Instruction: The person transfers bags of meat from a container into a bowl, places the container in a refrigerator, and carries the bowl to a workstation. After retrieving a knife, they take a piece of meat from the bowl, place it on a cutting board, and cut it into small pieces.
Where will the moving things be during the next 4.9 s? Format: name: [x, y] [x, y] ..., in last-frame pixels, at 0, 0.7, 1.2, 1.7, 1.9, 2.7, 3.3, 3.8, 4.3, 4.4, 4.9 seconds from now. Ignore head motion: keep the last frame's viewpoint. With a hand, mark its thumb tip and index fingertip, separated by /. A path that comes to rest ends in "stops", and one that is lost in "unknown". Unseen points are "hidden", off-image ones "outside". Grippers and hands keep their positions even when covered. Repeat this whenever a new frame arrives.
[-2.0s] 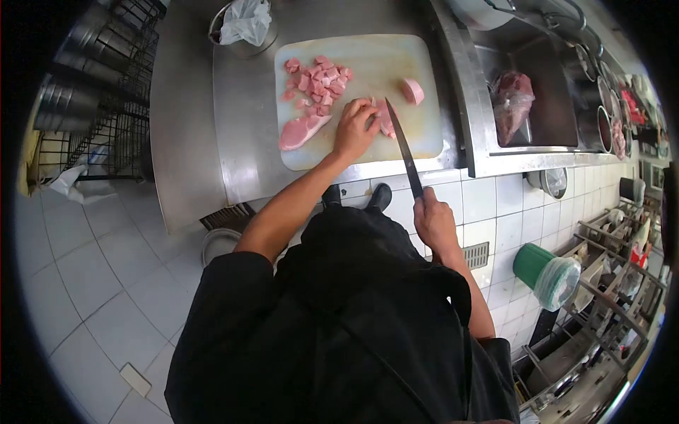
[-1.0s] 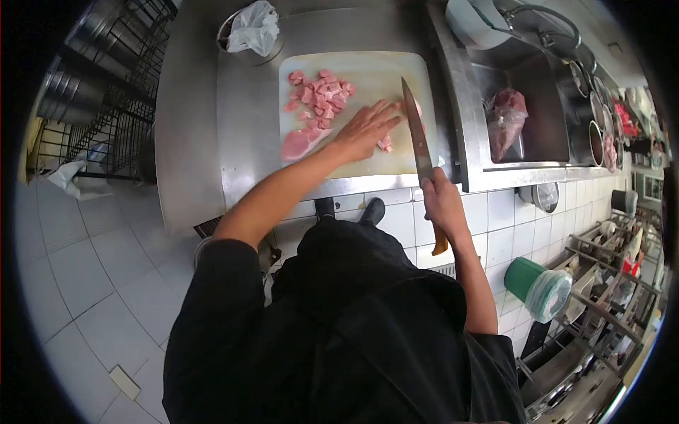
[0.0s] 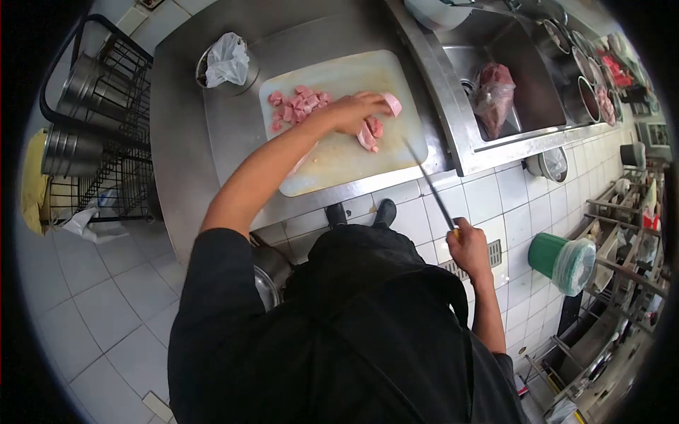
long knife with yellow handle: [442, 208] [407, 195] [387, 157] [393, 175] [391, 178] [374, 160] [359, 120] [363, 151] [355, 150] [356, 150] [349, 118]
strips of raw pork: [369, 134] [372, 137] [370, 138] [365, 137] [365, 136] hidden hidden [355, 150] [350, 151] [352, 152] [348, 133]
left hand: [367, 130]/[386, 117] [369, 138]/[363, 127] [367, 135]/[365, 128] [359, 130]/[355, 127] [362, 131]/[358, 129] [353, 139]/[350, 137] [354, 139]/[350, 135] [347, 148]/[343, 146] stops
right hand: [451, 233]/[454, 224] [417, 220]/[422, 218] [392, 171]/[397, 167] [400, 190]/[406, 189] [397, 193]/[403, 191] [377, 171]/[384, 170] [362, 130]/[368, 129] [365, 163]/[370, 158] [359, 165]/[365, 160] [360, 165]/[365, 159] [350, 132]/[359, 126]

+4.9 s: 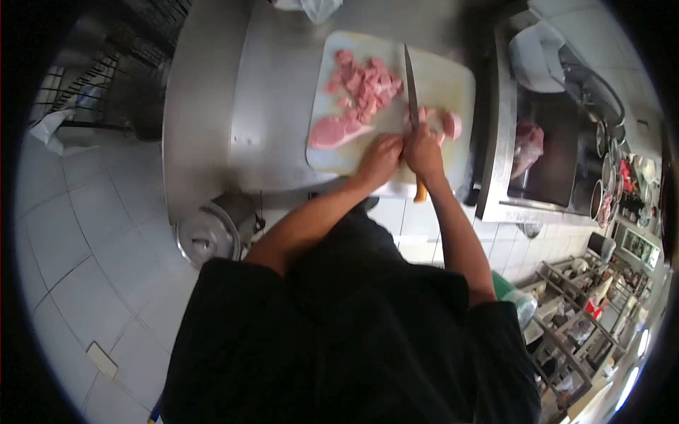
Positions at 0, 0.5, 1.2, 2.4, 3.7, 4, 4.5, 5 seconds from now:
long knife with yellow handle: [414, 120] [424, 149] [421, 136] [487, 195] [459, 224] [456, 216] [453, 146] [450, 194]
strips of raw pork: [409, 136] [413, 116] [415, 112] hidden hidden hidden hidden hidden
small chunk of raw pork: [452, 125] [452, 125] [452, 125] [452, 125] [436, 141] [436, 140] [437, 138] [431, 137]
left hand: [399, 155]/[403, 146] [409, 115]/[409, 110] [413, 113]/[410, 110] [405, 101]/[409, 94] [436, 150]/[442, 140] [437, 147]/[442, 140] [433, 150]/[441, 143] [429, 149]/[435, 140]
right hand: [410, 135]/[419, 132] [420, 158]/[425, 160] [421, 151]/[427, 150] [480, 204]/[478, 210] [460, 244]/[462, 245] [456, 231]/[459, 232] [453, 157]/[455, 158] [451, 206]/[454, 207]

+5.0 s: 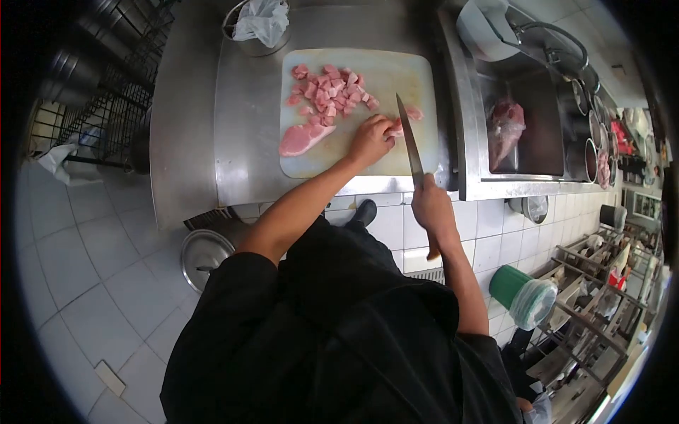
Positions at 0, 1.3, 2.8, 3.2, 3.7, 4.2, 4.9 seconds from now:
long knife with yellow handle: [418, 175] [432, 135] [428, 177] [420, 184] [429, 192] [421, 186] [408, 144]
large slice of raw pork with fat edge: [303, 138] [303, 138] [303, 138] [312, 141] [409, 136] [404, 128] [406, 124]
left hand: [391, 138]/[394, 128] [389, 127]/[388, 119] [346, 99]/[333, 78] [305, 157]/[298, 134] [403, 124]/[413, 115] [400, 136]/[399, 127] [398, 121]/[398, 116]
right hand: [421, 186]/[426, 187] [438, 135]/[433, 140] [430, 182]/[426, 186] [421, 194]/[418, 198] [430, 205]/[431, 209] [421, 208]/[426, 209] [405, 157]/[410, 157]

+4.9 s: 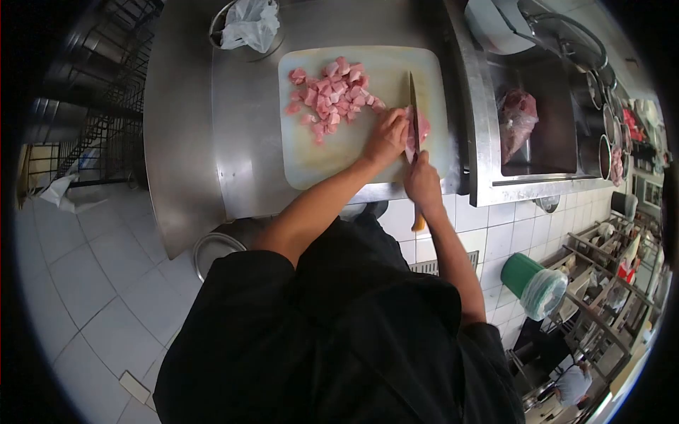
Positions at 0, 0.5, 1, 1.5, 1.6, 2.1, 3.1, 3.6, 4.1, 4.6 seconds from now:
long knife with yellow handle: [417, 151] [439, 152] [458, 205] [440, 216] [437, 214] [433, 164] [427, 141] [426, 206] [426, 143] [429, 210]
large slice of raw pork with fat edge: [415, 130] [415, 143] [392, 150] [417, 139] [418, 139] [415, 135] [404, 133] [400, 139] [391, 151] [400, 150]
left hand: [406, 127]/[405, 121] [405, 137]/[420, 129] [394, 153]/[408, 140] [411, 142]/[417, 126] [411, 139]/[416, 128] [408, 136]/[410, 129] [398, 132]/[398, 123] [402, 131]/[402, 129] [381, 149]/[394, 139] [388, 160]/[397, 144]
right hand: [414, 165]/[419, 164] [438, 162]/[437, 165] [456, 221]/[458, 225] [442, 235]/[446, 234] [439, 232]/[443, 232] [433, 177]/[439, 175] [428, 149]/[433, 148] [429, 223]/[433, 223] [429, 158]/[429, 154] [432, 234]/[438, 233]

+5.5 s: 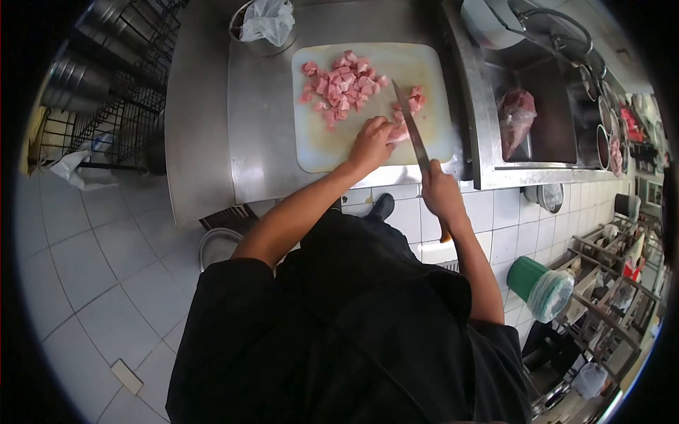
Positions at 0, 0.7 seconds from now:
long knife with yellow handle: [422, 159] [412, 171]
right hand: [425, 172]/[431, 173] [417, 186]/[422, 184]

